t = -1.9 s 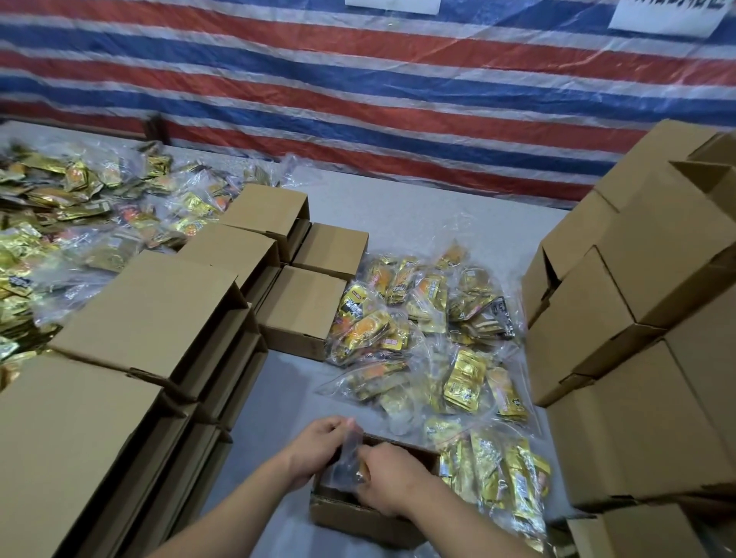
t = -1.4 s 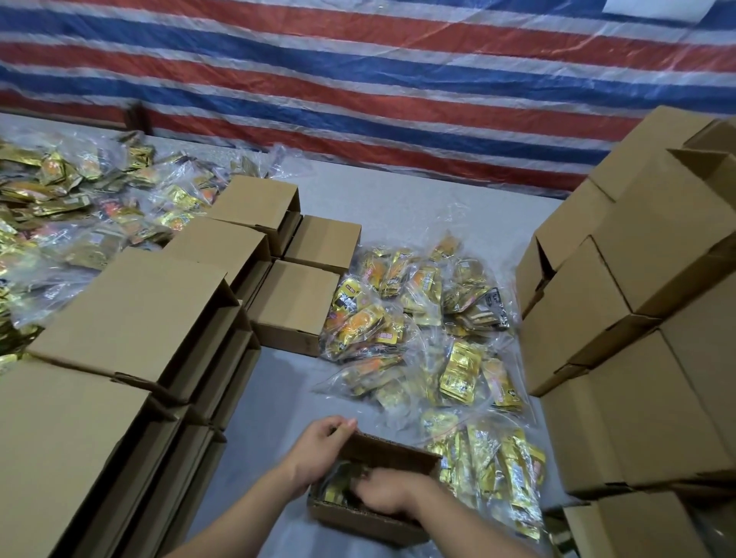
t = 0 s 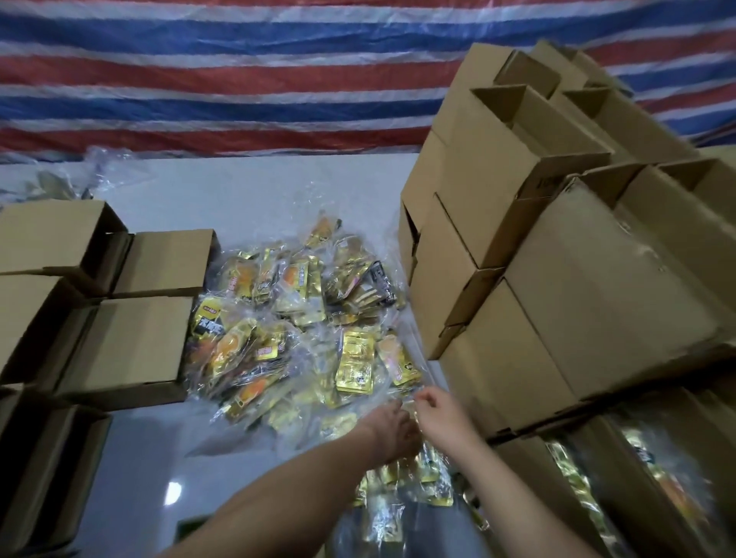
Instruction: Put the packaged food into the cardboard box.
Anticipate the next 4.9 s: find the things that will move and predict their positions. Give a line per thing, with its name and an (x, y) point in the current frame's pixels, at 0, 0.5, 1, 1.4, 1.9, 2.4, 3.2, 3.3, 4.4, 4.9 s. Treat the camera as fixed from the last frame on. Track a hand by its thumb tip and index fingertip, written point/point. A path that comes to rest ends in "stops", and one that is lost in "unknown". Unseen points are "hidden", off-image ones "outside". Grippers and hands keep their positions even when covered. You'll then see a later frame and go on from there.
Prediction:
small open cardboard box: (193, 534) (193, 534) (193, 534) (193, 534) (193, 534) (193, 534) (193, 534) (193, 534) (268, 557) outside
clear bag of gold and orange snack packets: (374, 466) (370, 468) (352, 389) (318, 400) (253, 380) (257, 371) (206, 512) (223, 503) outside outside
left hand: (382, 454)/(410, 435) (389, 451)/(402, 407) (360, 361)/(351, 346) (326, 341)/(305, 348) (246, 308)/(278, 329) (252, 274)/(288, 301) (166, 381)/(226, 385) (164, 426)/(209, 423) (195, 505)/(206, 536) (202, 505)/(216, 533)
right hand: (419, 397)/(407, 400) (420, 382)/(409, 391) (405, 337)/(391, 346) (351, 356)/(351, 356) (306, 366)/(323, 348) (288, 319)/(264, 332) (195, 510)/(205, 471) (191, 526)/(231, 429) outside (242, 536)/(248, 528)

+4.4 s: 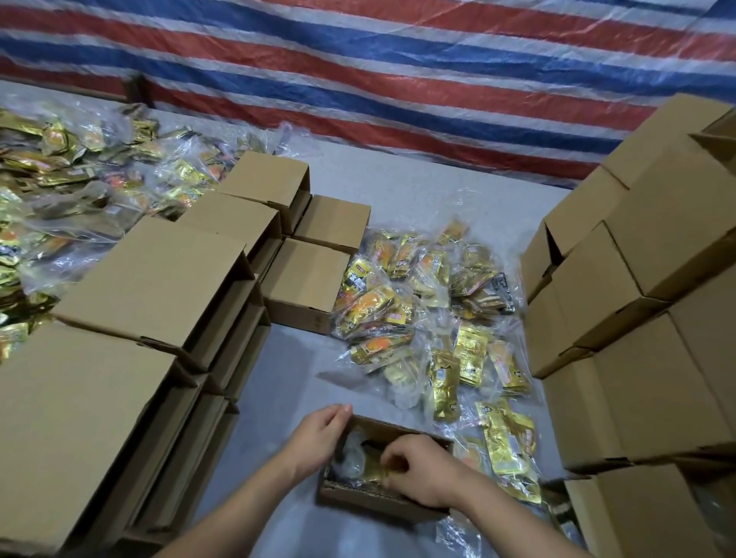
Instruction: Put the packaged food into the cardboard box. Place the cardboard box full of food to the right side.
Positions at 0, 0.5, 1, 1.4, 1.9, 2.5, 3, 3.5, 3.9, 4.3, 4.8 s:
small open cardboard box: (383, 472) (380, 471) (387, 465) (514, 451) (589, 449) (604, 435) (606, 403) (619, 407) (598, 395) (596, 377) (594, 374)
clear bag of gold and orange snack packets: (366, 463) (374, 465) (408, 472) (563, 471) (637, 466) (642, 444) (622, 400) (628, 404) (595, 389) (594, 374) (589, 375)
open cardboard box with snacks: (707, 339) (707, 339) (707, 339) (707, 339) (707, 339) (679, 330) (730, 331) outside outside stops
left hand: (349, 404)/(352, 430) (350, 407)/(355, 433) (370, 395)/(379, 413) (509, 375)/(503, 369) (609, 336)/(585, 338) (633, 283)/(618, 311) (730, 261)/(666, 284) outside/(695, 296) outside/(713, 297) (668, 259)/(655, 282) (515, 450)/(536, 425)
right hand: (382, 481)/(379, 467) (392, 436)/(391, 435) (458, 454)/(443, 440) (600, 468)/(601, 471) (682, 466)/(679, 475) (689, 447)/(687, 457) (657, 420)/(675, 442) (674, 419)/(672, 441) (633, 405)/(629, 407) (636, 397)/(631, 391) (640, 402)/(641, 378)

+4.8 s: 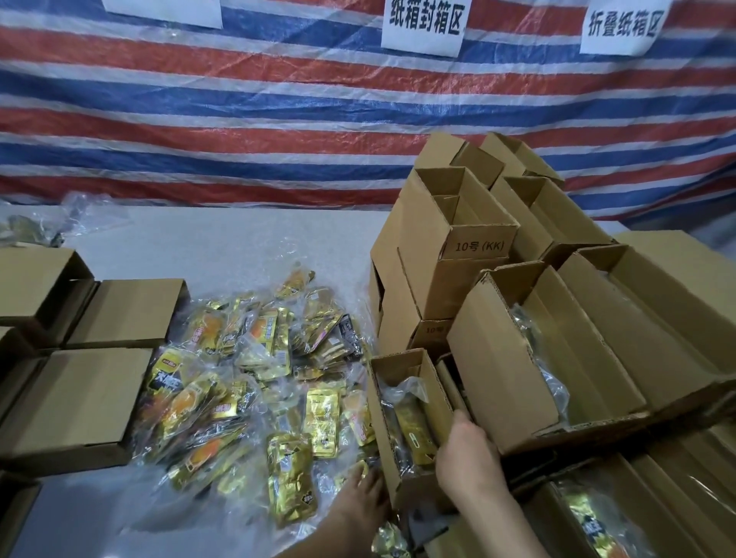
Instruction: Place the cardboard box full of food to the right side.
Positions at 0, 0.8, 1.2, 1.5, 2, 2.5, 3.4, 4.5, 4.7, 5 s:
small open cardboard box: (411, 428) (412, 417) (410, 420) (408, 443) (425, 448) (420, 438) (430, 452) hidden hidden hidden
clear bag of gold and orange snack packets: (409, 428) (408, 419) (408, 420) (399, 446) (412, 447) (413, 452) (413, 452) hidden hidden hidden
open cardboard box with snacks: (541, 357) (541, 357) (541, 357) (541, 357) (541, 357) (541, 357) (540, 366) (434, 411) (433, 411) (428, 411)
clear bag of gold snack packets: (291, 477) (224, 486) stops
clear bag of gold snack packets: (382, 523) (325, 520) (278, 503) stops
clear bag of gold snack packets: (322, 420) (284, 429) (279, 434) stops
clear bag of yellow and orange snack packets: (359, 416) (341, 428) (345, 429) (345, 429) (345, 429) (329, 424) (326, 431) stops
left hand: (377, 525)/(396, 483) (314, 512)/(300, 473) (404, 414)/(392, 405) (390, 439)/(377, 430) (393, 429)/(399, 429) (328, 434)/(317, 445) (402, 414)/(399, 413) (331, 464)/(334, 479) (302, 467)/(307, 482) (265, 469)/(267, 478)
right hand: (455, 445)/(455, 413) (455, 433)/(451, 415) (447, 426)/(446, 410) (444, 412)/(441, 415) (440, 408)/(442, 392) (457, 380)/(445, 371) (500, 381)/(508, 379) (402, 414)/(409, 412) (402, 417)/(415, 422) (393, 407)/(415, 377)

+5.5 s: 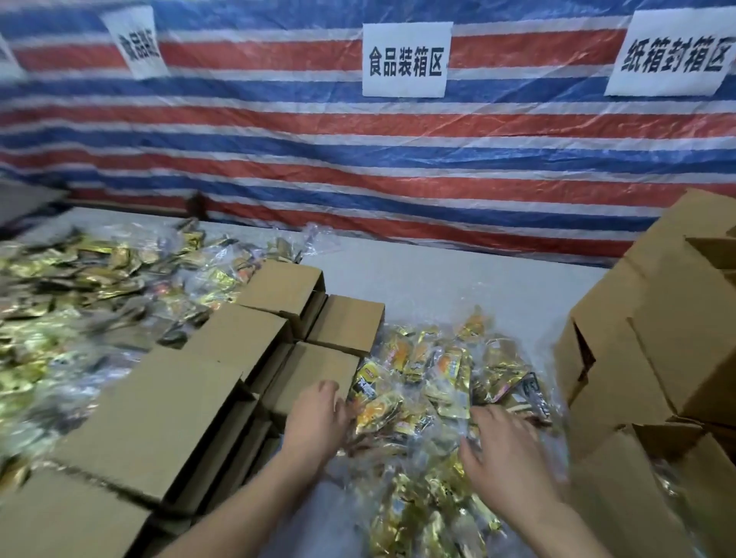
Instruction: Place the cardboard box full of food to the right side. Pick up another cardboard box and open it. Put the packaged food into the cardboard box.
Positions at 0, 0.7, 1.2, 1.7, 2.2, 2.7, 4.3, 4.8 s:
small open cardboard box: (149, 420) (159, 414) (353, 376) outside outside outside hidden outside
clear bag of gold snack packets: (397, 512) (397, 512) (397, 512) (397, 512) (397, 512) (404, 504) (440, 532) outside
left hand: (340, 395)/(337, 388) (194, 421)/(186, 376) (335, 328)/(343, 311) (447, 514)/(445, 507) (416, 553)/outside (423, 540)/(390, 523) unknown
right hand: (456, 432)/(460, 413) (280, 393)/(282, 362) (425, 331)/(418, 284) (484, 522)/(478, 524) outside outside (422, 532)/(422, 493) outside

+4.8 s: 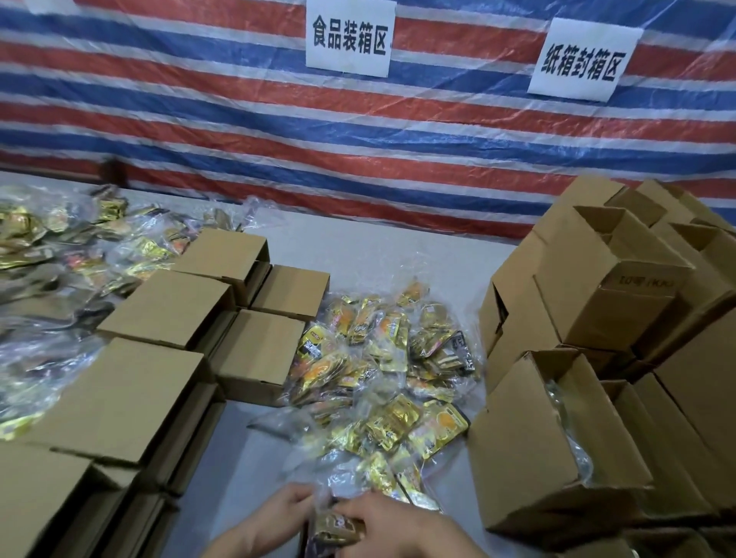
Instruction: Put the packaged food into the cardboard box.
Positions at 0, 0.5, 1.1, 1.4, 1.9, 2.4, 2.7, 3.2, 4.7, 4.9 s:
small open cardboard box: (328, 541) outside (369, 547) (369, 547) (369, 547) (369, 547) (369, 547) (369, 547) outside outside
clear bag of gold snack packets: (333, 527) outside outside outside outside outside hidden hidden hidden hidden
clear bag of gold snack packets: (394, 480) (394, 480) (394, 480) (409, 507) (415, 474) (391, 411) (389, 390) (393, 394) outside outside
left hand: (334, 489)/(337, 514) (332, 501)/(325, 533) (352, 464)/(344, 486) (385, 492)/(410, 471) (416, 486)/(408, 469) (410, 405)/(399, 393) (399, 342)/(404, 368) (376, 333)/(384, 341) (330, 501)/(332, 528) (330, 502)/(331, 529)
right hand: (331, 540)/(323, 515) outside (346, 541)/outside (443, 468)/(435, 485) (440, 458)/(433, 468) (440, 406)/(445, 406) (424, 377)/(393, 388) (414, 353)/(371, 360) outside/(344, 539) (345, 553)/outside

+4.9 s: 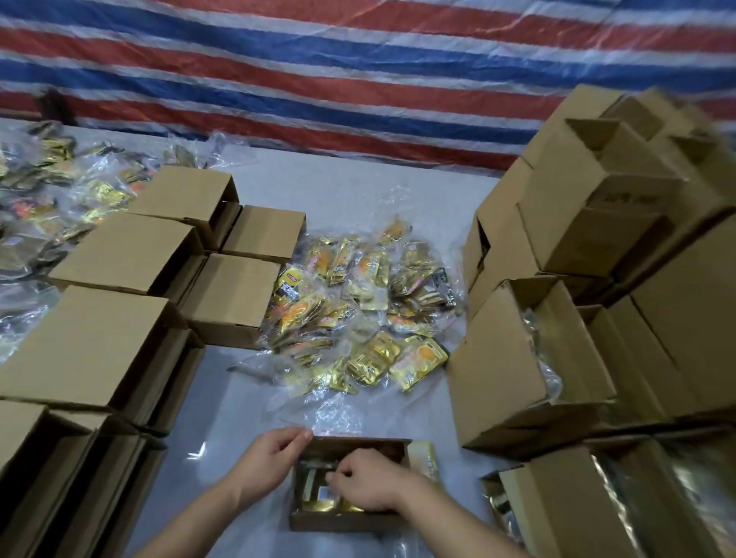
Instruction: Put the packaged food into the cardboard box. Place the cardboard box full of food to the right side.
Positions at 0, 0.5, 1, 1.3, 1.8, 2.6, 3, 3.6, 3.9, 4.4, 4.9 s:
small open cardboard box: (351, 483) (360, 482) (362, 476) (363, 453) (432, 389) (447, 405) (449, 431) (453, 398) (447, 382) (425, 363) (425, 363)
clear bag of gold snack packets: (328, 489) (353, 475) (351, 475) (354, 446) (423, 375) (433, 397) (437, 420) (444, 393) (444, 379) (440, 373) (440, 373)
clear bag with orange and gold snack packet: (423, 464) (423, 464) (423, 464) (423, 464) (423, 464) (336, 438) (329, 436) (327, 433) (324, 431) (312, 424) (312, 424)
left hand: (308, 432)/(310, 456) (314, 428)/(323, 444) (309, 413)/(315, 424) (318, 378)/(327, 394) (365, 366)/(365, 363) (332, 462)/(351, 431) (336, 464)/(344, 425) (335, 475)/(347, 439) (328, 483)/(340, 446) (295, 398)/(297, 389) (169, 294)/(152, 285)
right hand: (324, 475)/(344, 499) (323, 487)/(332, 493) (372, 444)/(371, 428) (385, 414)/(378, 411) (457, 369)/(451, 356) (471, 397)/(464, 385) (478, 425)/(470, 408) (396, 409)/(424, 368) (425, 401)/(428, 347) (389, 365)/(395, 334) (323, 327)/(322, 308)

